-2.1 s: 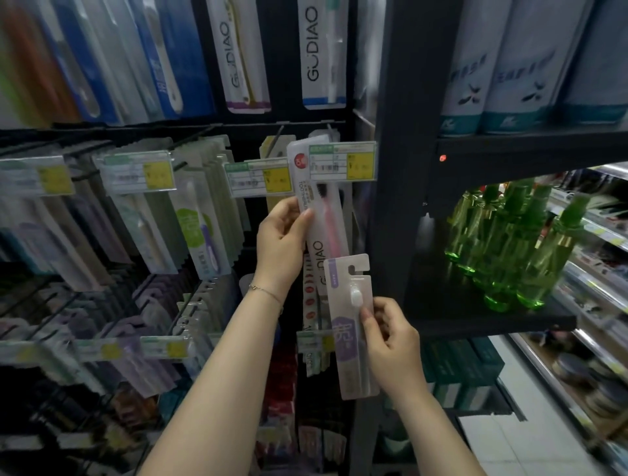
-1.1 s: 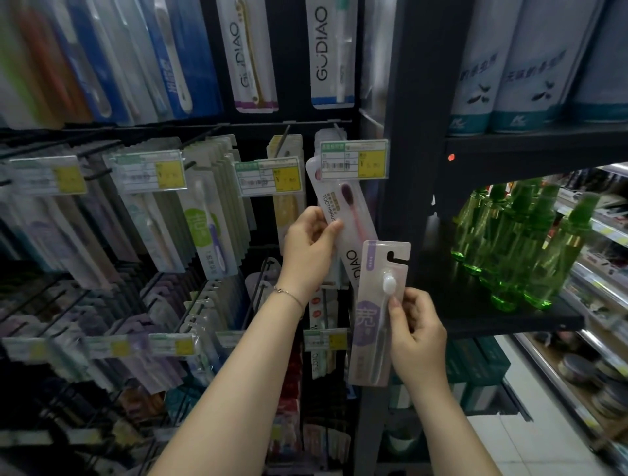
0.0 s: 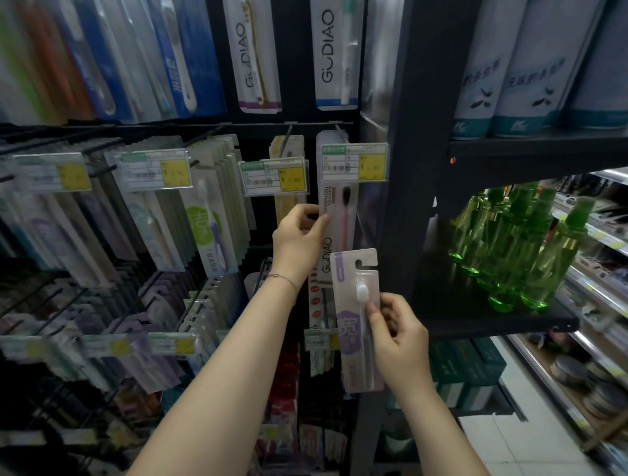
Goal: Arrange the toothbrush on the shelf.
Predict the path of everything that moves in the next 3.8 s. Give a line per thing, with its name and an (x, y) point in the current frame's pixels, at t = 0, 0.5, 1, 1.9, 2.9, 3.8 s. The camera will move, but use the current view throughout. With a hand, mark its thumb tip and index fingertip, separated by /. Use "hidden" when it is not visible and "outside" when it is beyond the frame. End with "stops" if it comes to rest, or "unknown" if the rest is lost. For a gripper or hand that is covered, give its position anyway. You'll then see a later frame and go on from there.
toothbrush pack with purple label: (358, 321) (304, 297) (195, 285) (43, 266) (33, 231) (33, 231)
left hand: (326, 211)/(323, 208) (272, 252)/(277, 250) (164, 259)/(180, 267) (24, 248)/(25, 253) (27, 248)/(24, 240) (73, 351)/(68, 349)
right hand: (370, 304)/(364, 301) (314, 280)/(310, 278) (208, 266)/(203, 268) (47, 233)/(53, 234) (80, 233)/(86, 226) (122, 348)/(127, 344)

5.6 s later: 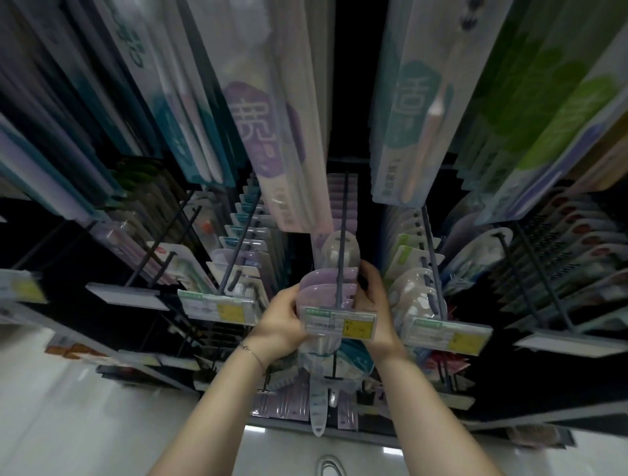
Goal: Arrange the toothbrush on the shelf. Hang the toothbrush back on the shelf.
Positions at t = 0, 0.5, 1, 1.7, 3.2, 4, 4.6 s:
bunch of rounded lilac toothbrush packs: (324, 306) (323, 315) (320, 334) (308, 374) (325, 365) (318, 356) (326, 349)
rounded white and blue toothbrush pack: (341, 260) (339, 270) (337, 292) (349, 357) (419, 359) (413, 321) (413, 321)
left hand: (330, 315)/(330, 287) (326, 333)/(329, 302) (322, 352)/(331, 315) (307, 393)/(316, 361) (332, 377)/(333, 341) (325, 369)/(317, 328) (322, 355)/(330, 316)

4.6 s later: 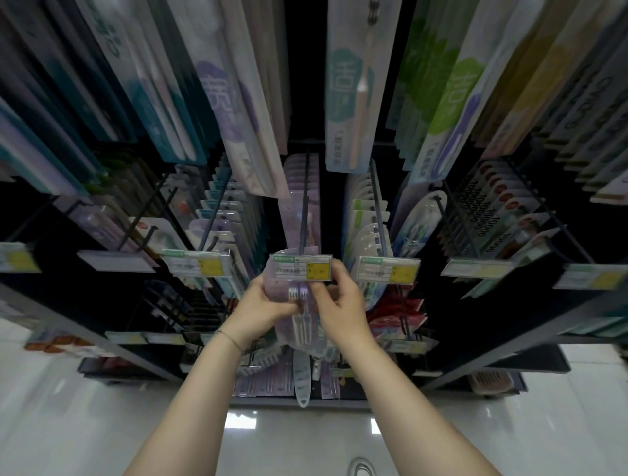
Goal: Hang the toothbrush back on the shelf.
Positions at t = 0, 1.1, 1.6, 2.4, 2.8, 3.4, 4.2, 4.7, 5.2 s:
bunch of rounded lilac toothbrush packs: (295, 299) (294, 281) (295, 258) (299, 239) stops
green-label pack with purple toothbrush: hidden hidden hidden hidden hidden (361, 228) (356, 230) (342, 240) (334, 245)
green-label pack with pale toothbrush: hidden hidden hidden hidden hidden (362, 211) (362, 211) (365, 220) (361, 227)
left hand: (294, 308)/(299, 275) (295, 293)/(293, 259) (297, 260)/(302, 247) (289, 263)/(269, 255) (310, 289)/(304, 292) (346, 255)/(335, 225) (347, 236)/(354, 234) (332, 243)/(336, 241) (322, 250)/(325, 249)
right hand: (312, 278)/(310, 259) (316, 262)/(304, 244) (309, 238)/(321, 219) (328, 298)/(328, 285) (361, 314)/(360, 307) (387, 248)/(385, 234) (377, 235)/(371, 233) (378, 232)/(378, 233) (376, 232)/(372, 232)

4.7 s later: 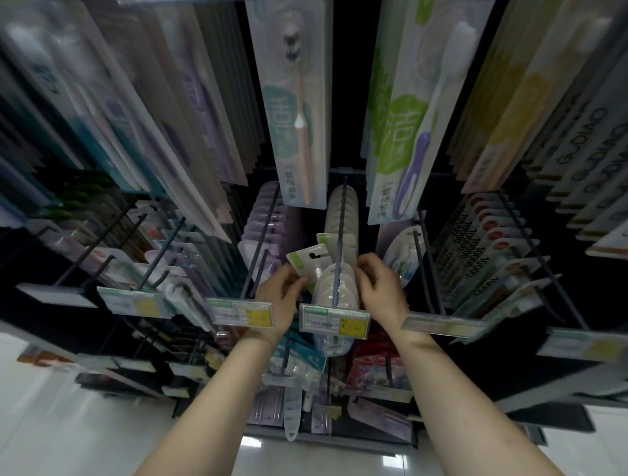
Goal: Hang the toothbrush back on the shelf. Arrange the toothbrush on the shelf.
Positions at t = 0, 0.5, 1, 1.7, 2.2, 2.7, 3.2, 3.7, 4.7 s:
green-label pack with purple toothbrush: (313, 275) (303, 280) (293, 296) (282, 352) (283, 354) (263, 370) (213, 391) (210, 347) (280, 234)
green-label pack with pale toothbrush: (339, 253) (335, 261) (370, 298) (394, 348) (383, 360) (340, 372) (313, 405) (307, 357) (417, 158)
left hand: (302, 277)/(306, 276) (291, 285)/(291, 285) (278, 301)/(273, 287) (270, 338)/(269, 335) (267, 342)/(267, 339) (246, 358)/(249, 356) (195, 373)/(191, 384) (182, 308)/(188, 318) (248, 177)/(258, 192)
right hand: (354, 267)/(353, 268) (350, 268)/(346, 267) (378, 288)/(377, 292) (409, 336)/(412, 341) (398, 353)/(400, 354) (353, 364)/(356, 362) (331, 395)/(332, 395) (334, 335)/(330, 342) (461, 92)/(455, 99)

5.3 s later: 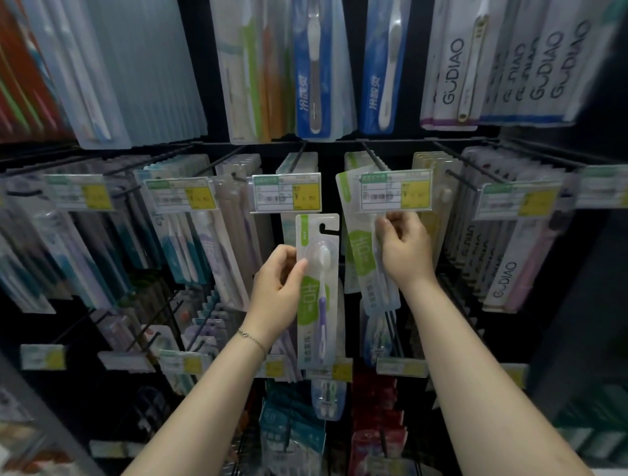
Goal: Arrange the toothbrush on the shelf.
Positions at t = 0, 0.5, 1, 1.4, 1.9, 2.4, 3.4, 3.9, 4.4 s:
green-label pack with purple toothbrush: (318, 292) (326, 292) (325, 288) (340, 278) (376, 252) (370, 248) stops
green-label pack with pale toothbrush: (370, 242) (382, 240) (374, 245) (377, 245) (377, 245) hidden hidden hidden hidden
left hand: (303, 255)/(308, 261) (312, 254)/(316, 260) (310, 251)/(313, 258) (323, 241)/(328, 248) (353, 216)/(360, 219) (358, 215)/(363, 217) (380, 314)/(370, 307) (445, 297)/(435, 287) (462, 249)/(455, 251)
right hand: (383, 216)/(382, 217) (393, 209)/(387, 206) (390, 218)/(387, 222) (391, 221)/(390, 224) (409, 235)/(405, 235) (424, 265)/(424, 263) (445, 326)/(447, 318) (471, 303)/(475, 298) (474, 286)/(473, 281)

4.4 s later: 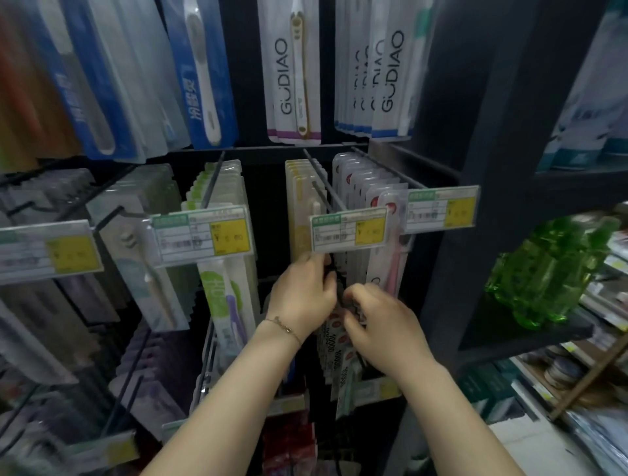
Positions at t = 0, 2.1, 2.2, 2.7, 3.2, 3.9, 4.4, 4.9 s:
left hand: (333, 268)/(328, 270) (346, 213)/(357, 231) (341, 225)/(356, 228) (346, 255)/(340, 239) (347, 259)/(343, 249) (321, 325)/(323, 309) (313, 394)/(310, 385) (294, 469)/(295, 448)
right hand: (344, 308)/(344, 302) (334, 293)/(337, 290) (335, 291)/(338, 288) (339, 296)/(346, 298) (337, 304)/(343, 304) (337, 352)/(342, 351) (328, 406)/(335, 396) (308, 459)/(316, 448)

